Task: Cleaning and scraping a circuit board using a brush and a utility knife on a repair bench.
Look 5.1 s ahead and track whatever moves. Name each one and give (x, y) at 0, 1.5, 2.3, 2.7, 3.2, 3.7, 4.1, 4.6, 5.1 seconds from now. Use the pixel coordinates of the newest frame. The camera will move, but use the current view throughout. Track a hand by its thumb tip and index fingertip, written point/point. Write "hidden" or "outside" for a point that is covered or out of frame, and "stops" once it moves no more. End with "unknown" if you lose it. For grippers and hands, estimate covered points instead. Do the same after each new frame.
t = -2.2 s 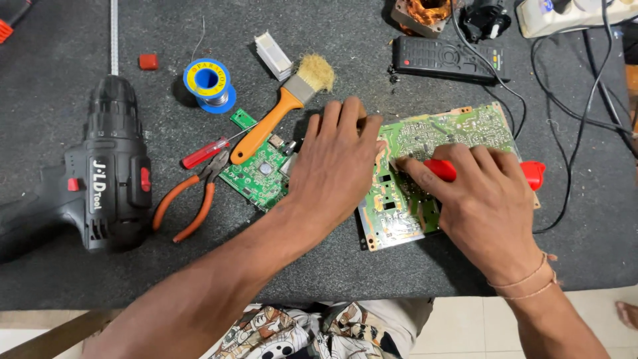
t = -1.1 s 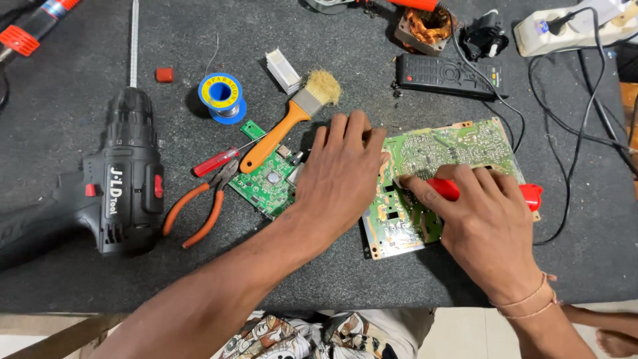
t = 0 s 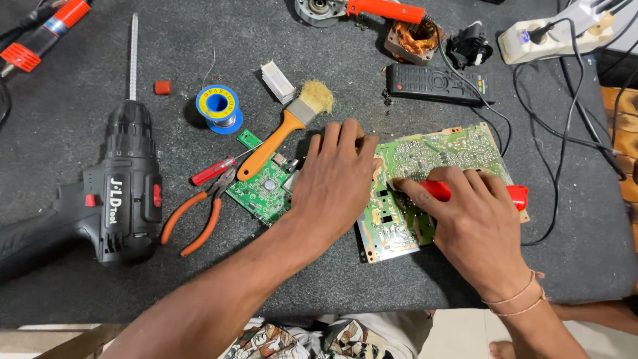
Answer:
right hand: (436, 201)/(398, 181) (443, 204)/(401, 179) (443, 205)/(402, 183) (447, 207)/(402, 177) (437, 200)/(395, 175) (439, 209)/(396, 180) (442, 211)/(398, 183) (440, 214)/(402, 179) (439, 207)/(397, 177)

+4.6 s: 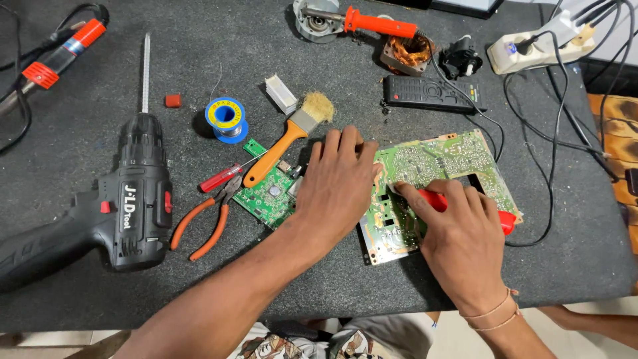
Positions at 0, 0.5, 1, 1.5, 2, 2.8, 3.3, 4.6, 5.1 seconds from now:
red utility knife: (453, 206) (452, 199) (451, 199) (452, 201) (449, 190) (462, 253) (452, 276) (470, 283) (459, 276)
right hand: (439, 217)/(401, 184) (438, 210)/(396, 182) (436, 208)/(397, 181) (436, 211)/(396, 180) (442, 200)/(412, 166) (448, 256)/(446, 217) (436, 279)/(432, 238) (454, 274)/(452, 234) (436, 285)/(415, 249)

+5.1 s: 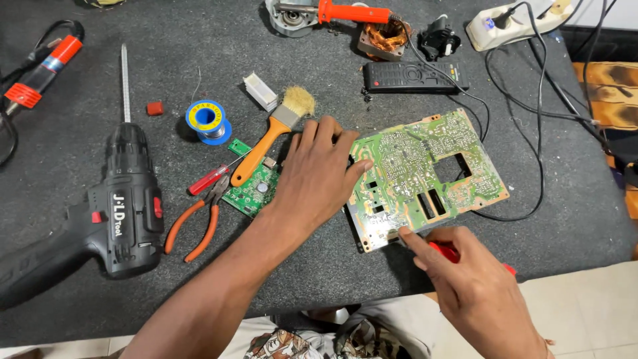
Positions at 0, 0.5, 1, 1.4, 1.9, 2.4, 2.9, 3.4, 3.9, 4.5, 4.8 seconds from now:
red utility knife: (451, 253) (435, 230) (425, 221) (422, 218) (419, 218) (417, 218) (420, 221) (419, 221) (419, 222) (423, 226) (424, 225)
right hand: (430, 264)/(405, 231) (404, 242)/(376, 226) (388, 232)/(366, 219) (395, 224)/(366, 215) (399, 220)/(364, 213) (397, 222)/(365, 215) (401, 226)/(365, 215) (395, 223)/(367, 215) (399, 226)/(367, 215) (396, 225)/(370, 222) (397, 227)/(368, 222)

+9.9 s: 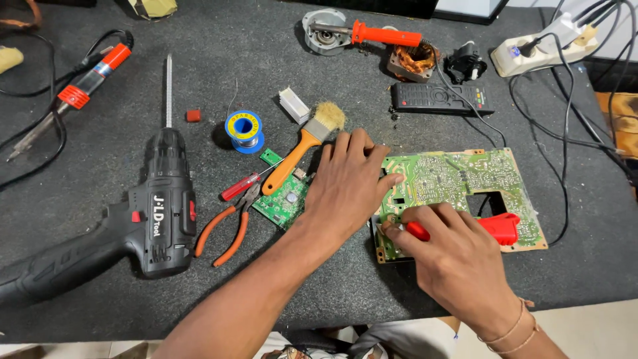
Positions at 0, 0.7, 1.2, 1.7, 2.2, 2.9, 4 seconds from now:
red utility knife: (450, 230) (445, 233) (468, 288) (415, 320) (362, 302) (313, 272) (319, 262)
left hand: (403, 180)/(381, 157) (402, 180)/(383, 155) (398, 175)/(384, 154) (435, 351)/(433, 281) (362, 307)/(362, 250) (344, 279)/(371, 244) (353, 272)/(374, 247)
right hand: (418, 236)/(395, 232) (417, 241)/(388, 235) (448, 266)/(444, 241) (437, 299)/(438, 267) (423, 322)/(411, 287) (401, 290)/(396, 259) (393, 264)/(402, 242)

